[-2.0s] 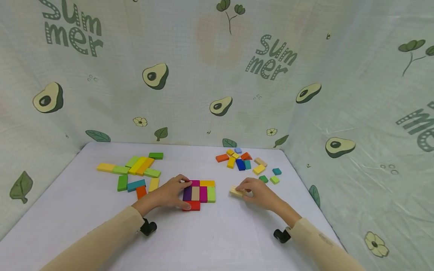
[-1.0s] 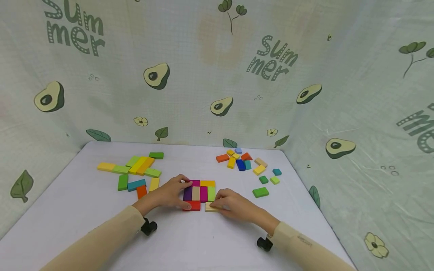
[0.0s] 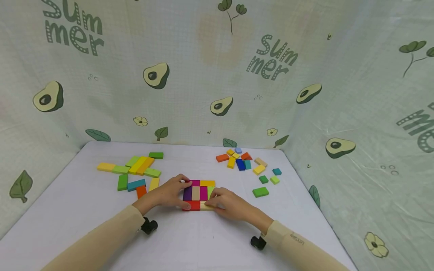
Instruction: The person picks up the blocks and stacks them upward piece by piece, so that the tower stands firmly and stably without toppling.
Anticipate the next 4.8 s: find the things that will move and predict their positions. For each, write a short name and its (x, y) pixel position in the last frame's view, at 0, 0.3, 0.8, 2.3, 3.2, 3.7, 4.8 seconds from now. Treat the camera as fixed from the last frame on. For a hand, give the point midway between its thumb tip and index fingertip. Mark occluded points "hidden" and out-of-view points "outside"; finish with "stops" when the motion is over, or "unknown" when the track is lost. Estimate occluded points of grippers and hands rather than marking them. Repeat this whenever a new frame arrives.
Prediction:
short bright yellow block: (231, 162) (231, 162) (231, 162) (231, 169) (211, 192) stops
right hand: (209, 211) (209, 211) (221, 186) (231, 171) (210, 194) (207, 197) (206, 196)

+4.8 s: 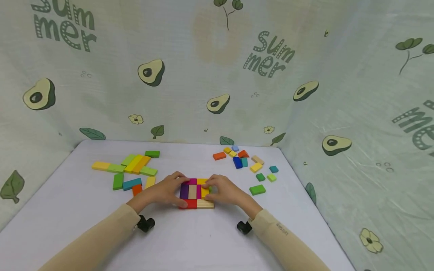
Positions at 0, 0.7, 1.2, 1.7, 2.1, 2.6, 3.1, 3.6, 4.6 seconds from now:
short pale yellow block: (151, 182) (151, 182) (152, 186) (156, 188) (176, 187) (189, 190) stops
left hand: (189, 194) (158, 186) (155, 190) (158, 191) (178, 191) (191, 194) (191, 193) (188, 190) (144, 168)

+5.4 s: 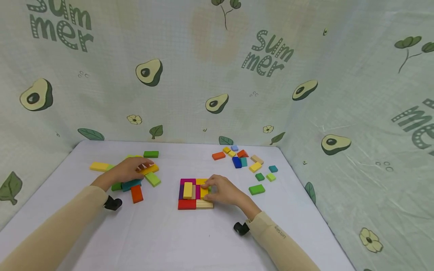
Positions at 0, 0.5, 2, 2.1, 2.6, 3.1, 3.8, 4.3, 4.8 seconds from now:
long orange-yellow block: (149, 170) (146, 167) (193, 183) (194, 183) stops
left hand: (147, 172) (143, 169) (192, 186) (193, 186) (192, 187) (194, 186) (193, 192) stops

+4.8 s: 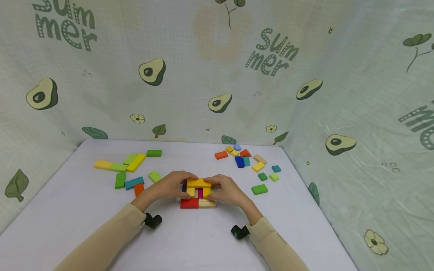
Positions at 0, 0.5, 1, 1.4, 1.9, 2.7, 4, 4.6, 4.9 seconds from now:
long yellow block: (136, 163) (136, 163) (136, 163) (139, 159) (139, 163) (145, 165) (190, 186) (196, 190) (197, 190)
left hand: (195, 191) (195, 191) (173, 169) (146, 161) (137, 165) (142, 167) (190, 190) (196, 194) (196, 193)

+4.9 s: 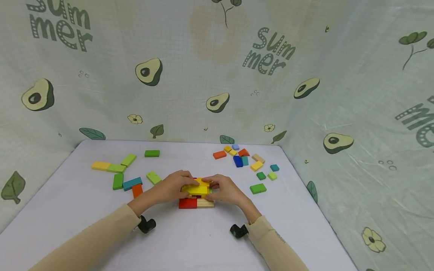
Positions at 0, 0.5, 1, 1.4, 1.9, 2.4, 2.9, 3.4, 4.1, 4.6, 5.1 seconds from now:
left hand: (194, 193) (192, 189) (193, 191) (192, 191) (193, 192) (193, 191) (193, 191) (193, 191) (193, 191) (177, 181) (154, 181)

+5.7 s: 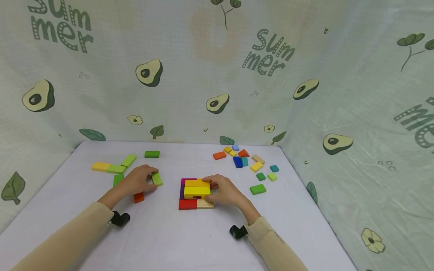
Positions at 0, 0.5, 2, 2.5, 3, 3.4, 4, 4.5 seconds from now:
light green block: (157, 179) (161, 180) (197, 185) (200, 186) stops
left hand: (156, 181) (160, 183) (194, 190) (197, 190) (198, 190) (197, 190) (188, 184) (149, 181)

